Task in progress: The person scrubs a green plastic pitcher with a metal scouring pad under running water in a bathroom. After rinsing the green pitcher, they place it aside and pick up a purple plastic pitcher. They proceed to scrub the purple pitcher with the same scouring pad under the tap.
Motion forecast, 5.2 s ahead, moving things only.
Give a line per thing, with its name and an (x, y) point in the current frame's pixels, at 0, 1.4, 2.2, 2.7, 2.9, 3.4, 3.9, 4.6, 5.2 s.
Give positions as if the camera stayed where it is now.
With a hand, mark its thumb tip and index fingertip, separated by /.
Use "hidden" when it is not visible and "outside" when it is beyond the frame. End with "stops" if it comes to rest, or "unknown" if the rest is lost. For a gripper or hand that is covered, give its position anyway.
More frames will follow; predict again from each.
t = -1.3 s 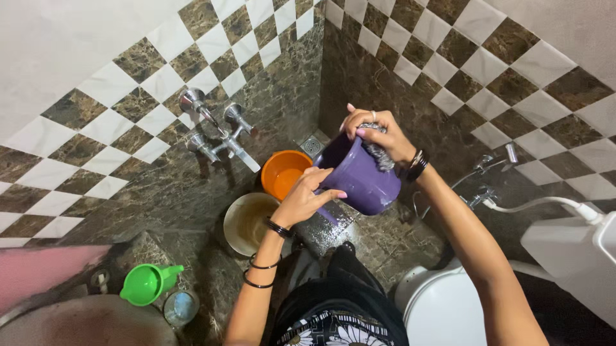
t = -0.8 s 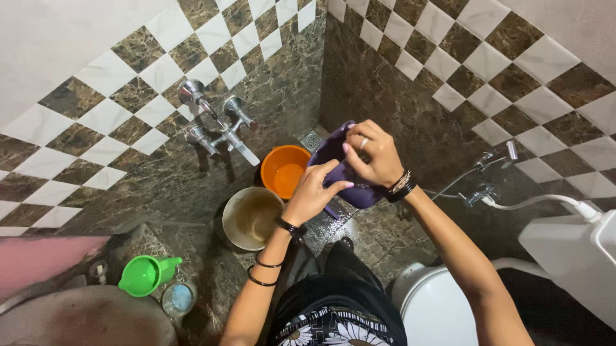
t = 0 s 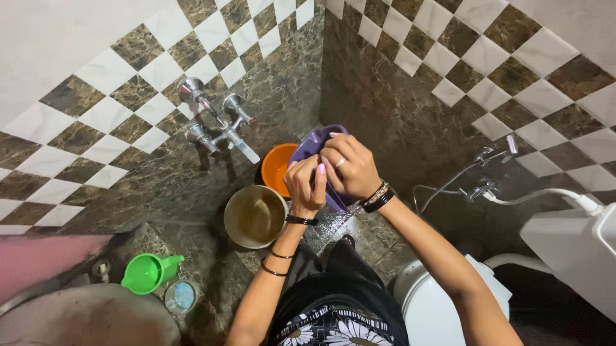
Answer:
purple plastic pitcher: (322, 165) (318, 159) (320, 153) (311, 152) (321, 168) (325, 173) (324, 164) (316, 175) (315, 174)
metal scouring pad: hidden (312, 165) (355, 171) (346, 155) (343, 148) (350, 141) (339, 161) (354, 166) (358, 176)
left hand: (323, 165)/(322, 165) (271, 156)/(283, 153) (273, 163)/(285, 154) (275, 167)/(288, 156) (298, 173)/(297, 157) (310, 179)/(319, 175) (304, 166)/(321, 162) (302, 174)/(309, 170) (306, 187)/(304, 170)
right hand: (324, 158)/(323, 152) (308, 171)/(305, 154) (367, 149)/(364, 135) (339, 146)/(338, 131) (334, 136)/(331, 123) (345, 136)/(344, 126) (338, 174)/(333, 162) (339, 168)/(337, 167) (349, 137)/(336, 136)

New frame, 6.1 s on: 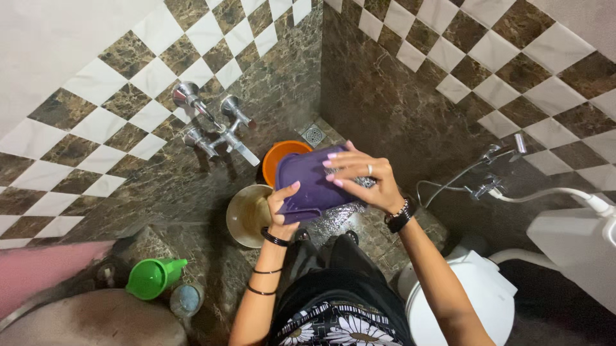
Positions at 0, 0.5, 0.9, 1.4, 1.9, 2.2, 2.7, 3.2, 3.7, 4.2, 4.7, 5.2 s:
purple plastic pitcher: (316, 181) (312, 165) (326, 165) (324, 178) (324, 172) (325, 174) (327, 172) (325, 191) (334, 165) (338, 159) (327, 166) (345, 180)
metal scouring pad: (354, 178) (360, 174) (373, 182) (374, 181) (364, 167) (358, 169) (348, 172) (338, 175) (347, 170) (356, 164) (365, 159) hidden
left hand: (295, 184)/(307, 176) (297, 182)/(289, 155) (323, 200)/(323, 188) (301, 202)/(309, 193) (304, 196)/(321, 190) (311, 201)/(323, 191) (313, 209)/(329, 196) (313, 220)/(333, 200) (296, 169)/(318, 166) (309, 170)/(318, 161) (293, 169)/(308, 161) (313, 181)/(325, 173)
right hand: (337, 183)/(332, 178) (355, 132)/(343, 123) (367, 132)/(356, 158) (360, 134)/(349, 170) (370, 140)/(362, 130) (327, 167)/(314, 157) (336, 169)/(327, 153) (323, 179)/(318, 163) (313, 188)/(311, 172) (322, 180)/(318, 164) (366, 138)/(364, 131) (314, 156)/(317, 152)

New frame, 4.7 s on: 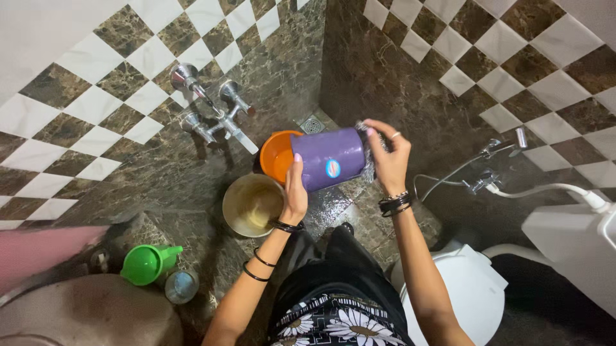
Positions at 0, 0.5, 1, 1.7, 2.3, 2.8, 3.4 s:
purple plastic pitcher: (328, 159) (346, 172) (342, 167) (337, 163) (327, 157) (335, 161) (326, 156)
metal scouring pad: (368, 152) hidden hidden hidden (362, 156) (342, 163) (303, 170)
left hand: (294, 160)/(309, 153) (314, 173)/(326, 165) (310, 178)/(320, 172) (304, 183)/(308, 170) (303, 180)/(310, 164) (329, 185)/(333, 176) (275, 170)/(304, 171)
right hand: (370, 131)/(367, 123) (316, 147)/(319, 144) (314, 159)/(313, 148) (309, 173)/(309, 160) (360, 122)/(352, 122) (340, 125)/(332, 123) (302, 193)/(295, 181)

